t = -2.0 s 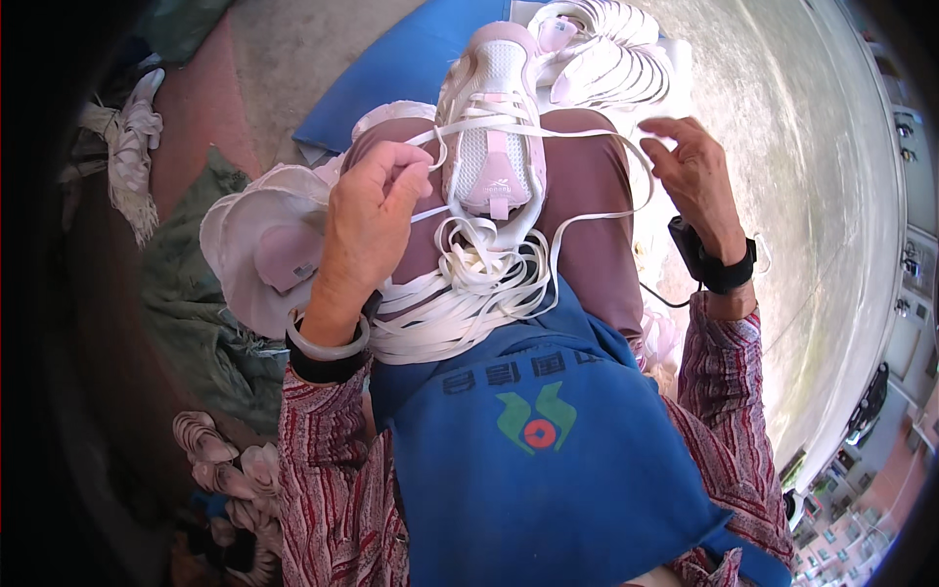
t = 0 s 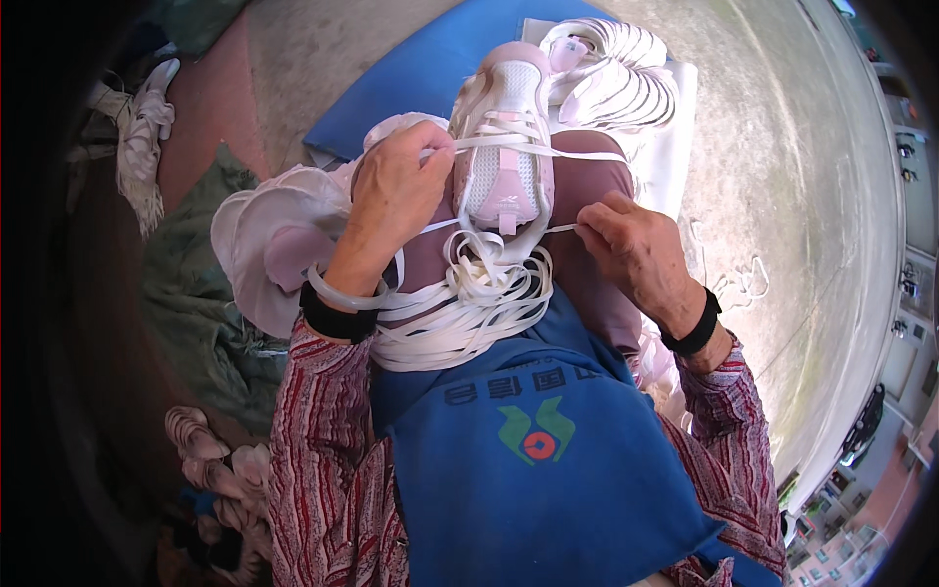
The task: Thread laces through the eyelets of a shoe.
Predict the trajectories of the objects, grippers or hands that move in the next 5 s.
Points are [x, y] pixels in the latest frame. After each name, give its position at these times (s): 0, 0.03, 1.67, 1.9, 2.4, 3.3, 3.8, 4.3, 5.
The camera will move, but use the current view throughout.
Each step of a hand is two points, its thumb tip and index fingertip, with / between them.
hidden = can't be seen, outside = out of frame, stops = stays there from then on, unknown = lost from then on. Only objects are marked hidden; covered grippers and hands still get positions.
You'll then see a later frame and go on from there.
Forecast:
left hand: [444, 151]/[441, 148] [445, 151]/[441, 145] [456, 147]/[453, 147] [457, 146]/[453, 144] [469, 148]/[461, 150] [465, 166]/[472, 150] [478, 162]/[486, 148] [494, 213]/[499, 202] [472, 176]/[474, 162]
right hand: [588, 231]/[587, 225] [589, 230]/[588, 223] [566, 161]/[565, 157] [565, 162]/[562, 160] [550, 156]/[551, 152] [546, 185]/[534, 155] [532, 173]/[537, 168] [551, 264]/[546, 252] [551, 230]/[545, 214]

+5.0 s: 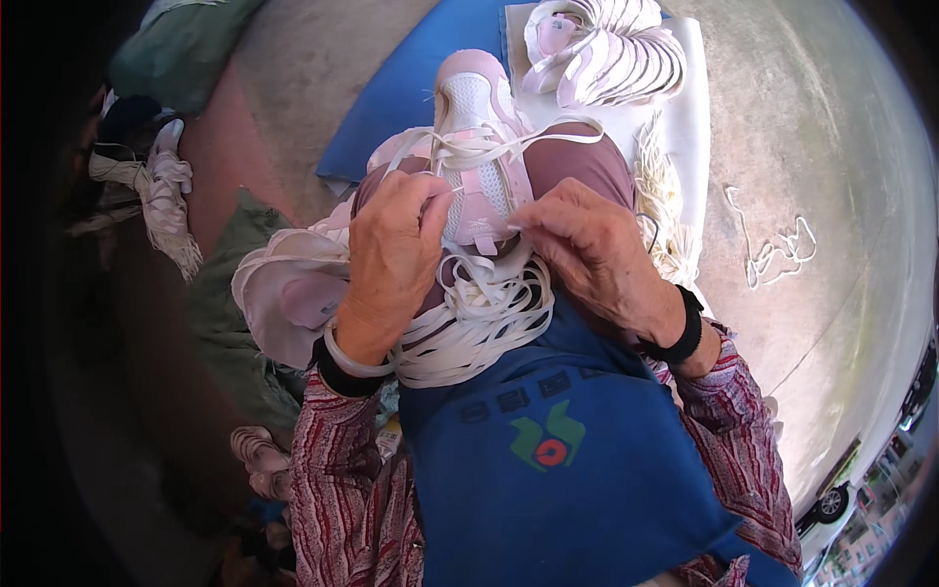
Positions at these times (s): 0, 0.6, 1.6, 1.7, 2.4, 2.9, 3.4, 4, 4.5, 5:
white flat shoelace: [478, 150] [475, 149] [474, 147] [476, 148] [479, 146] [478, 145] [461, 160] [457, 164] [471, 149] [473, 147]
left hand: [446, 200]/[445, 186] [460, 196]/[459, 186] [455, 188]/[455, 165] [455, 191]/[456, 168] [460, 182]/[452, 171] [465, 171]/[448, 158] [545, 260]/[554, 245] [500, 273]/[512, 248] [450, 179]/[447, 169] [462, 180]/[457, 170]
right hand: [530, 244]/[519, 229] [503, 194]/[499, 182] [509, 187]/[506, 174] [510, 187]/[506, 174] [510, 186]/[504, 170] [509, 183]/[505, 169] [574, 178]/[562, 172] [668, 78]/[653, 47] [502, 199]/[502, 178] [504, 176]/[517, 170]

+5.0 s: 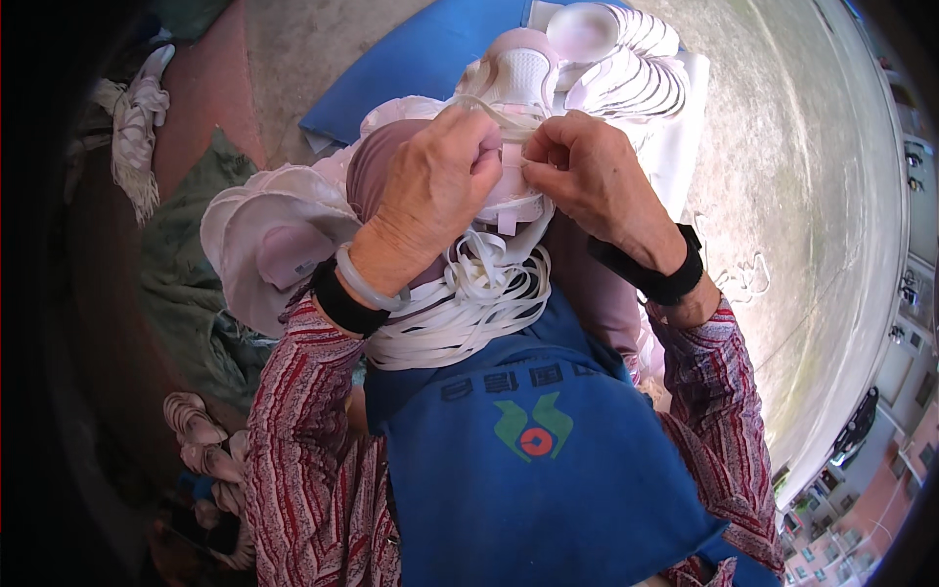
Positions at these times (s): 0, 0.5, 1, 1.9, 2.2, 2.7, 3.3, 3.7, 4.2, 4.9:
white flat shoelace: [511, 125] [510, 131] [512, 128] [507, 126] [507, 124] [506, 129] [504, 135] [518, 155] [509, 148] [507, 144]
left hand: [489, 155]/[488, 144] [465, 181]/[472, 179] [490, 150]/[484, 142] [489, 160]/[482, 148] [492, 159]/[491, 142] [464, 157]/[457, 174] [240, 159]/[287, 141] unknown
right hand: [536, 162]/[549, 159] [585, 209]/[573, 189] [558, 168]/[551, 155] [534, 165]/[536, 162] [530, 162]/[528, 150] [518, 199]/[511, 163] [530, 263]/[513, 269] [753, 193]/[743, 184] [630, 141]/[624, 155] [554, 158]/[553, 153]

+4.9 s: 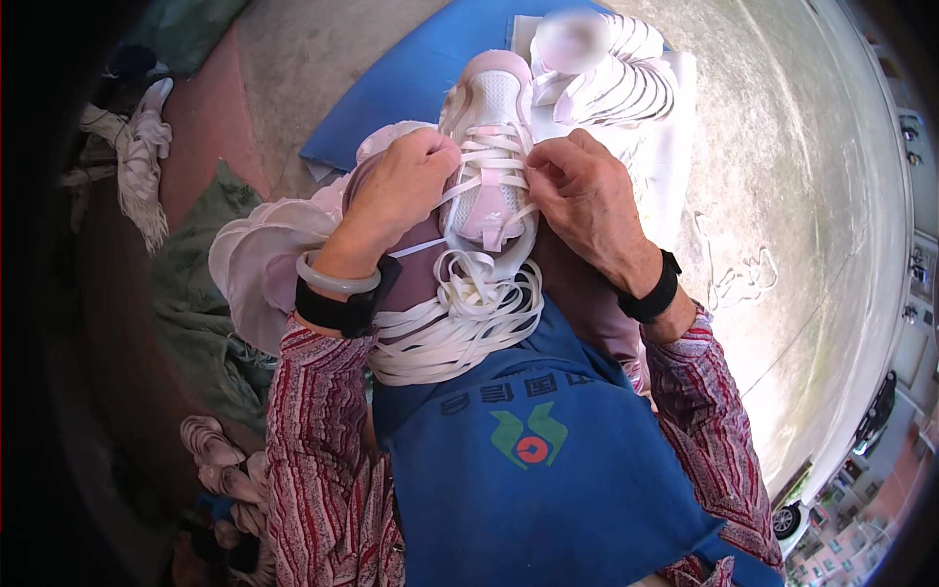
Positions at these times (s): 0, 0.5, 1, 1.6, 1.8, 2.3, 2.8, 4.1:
left hand: [452, 154]/[446, 162] [456, 152]/[443, 152] [458, 202]/[440, 194] [417, 169]/[415, 154] [452, 176]/[449, 150] [470, 165]/[462, 150] [463, 165]/[445, 163] [428, 198]/[423, 194]
right hand: [536, 174]/[535, 168] [539, 174]/[539, 168] [540, 202]/[539, 193] [588, 192]/[582, 176] [571, 190]/[568, 170] [510, 211]/[489, 169] [526, 202]/[527, 164] [575, 258]/[566, 246]

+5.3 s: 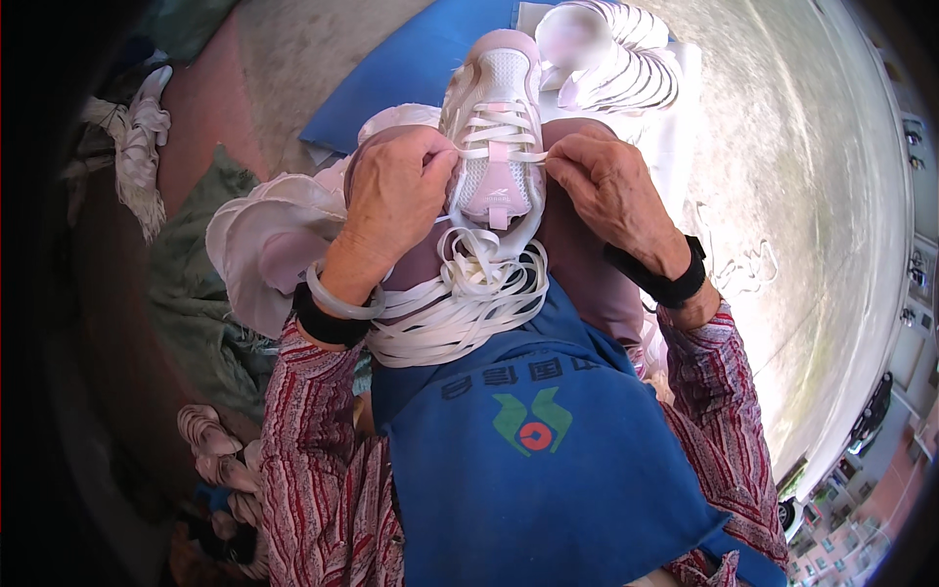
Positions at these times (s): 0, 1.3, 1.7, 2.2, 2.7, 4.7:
left hand: [449, 151]/[445, 152] [459, 170]/[471, 153] [476, 181]/[476, 167] [506, 284]/[515, 283] [523, 238]/[530, 277] [417, 216]/[426, 203]
right hand: [556, 164]/[556, 166] [541, 190]/[531, 161] [519, 201]/[516, 199] [538, 289]/[533, 301] [532, 402]/[524, 398] [620, 191]/[616, 185]

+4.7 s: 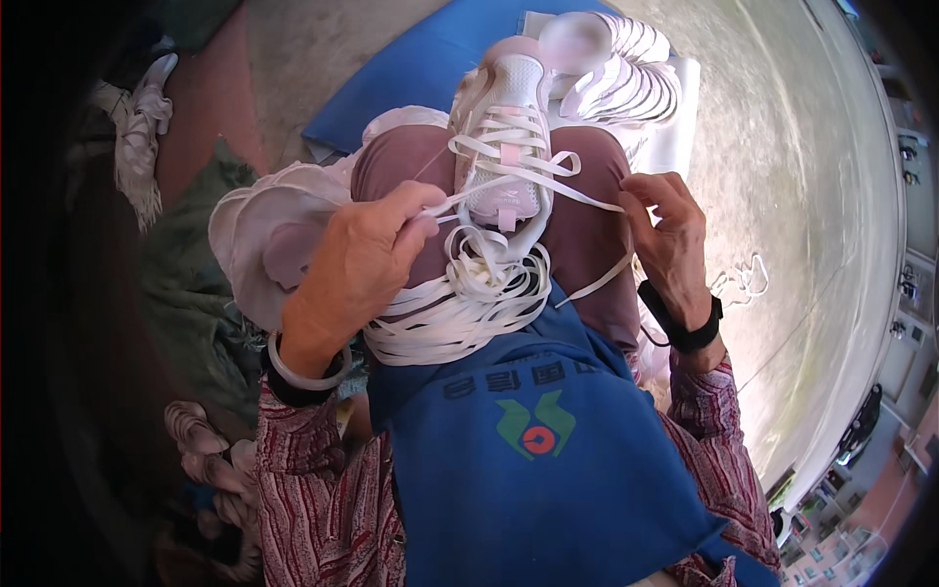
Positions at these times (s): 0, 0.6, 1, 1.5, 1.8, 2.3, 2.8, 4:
left hand: [423, 216]/[432, 204] [446, 230]/[442, 221] [445, 225]/[442, 212] [442, 208]/[432, 203] [448, 244]/[440, 234] [469, 265]/[462, 256] [509, 290]/[502, 289] [472, 242]/[469, 245]
right hand: [620, 198]/[616, 193] [600, 280]/[588, 273] [594, 241]/[596, 235] [559, 221]/[559, 213] [557, 212]/[555, 205] [559, 205]/[560, 204] [555, 242]/[540, 236] [511, 248]/[524, 243]

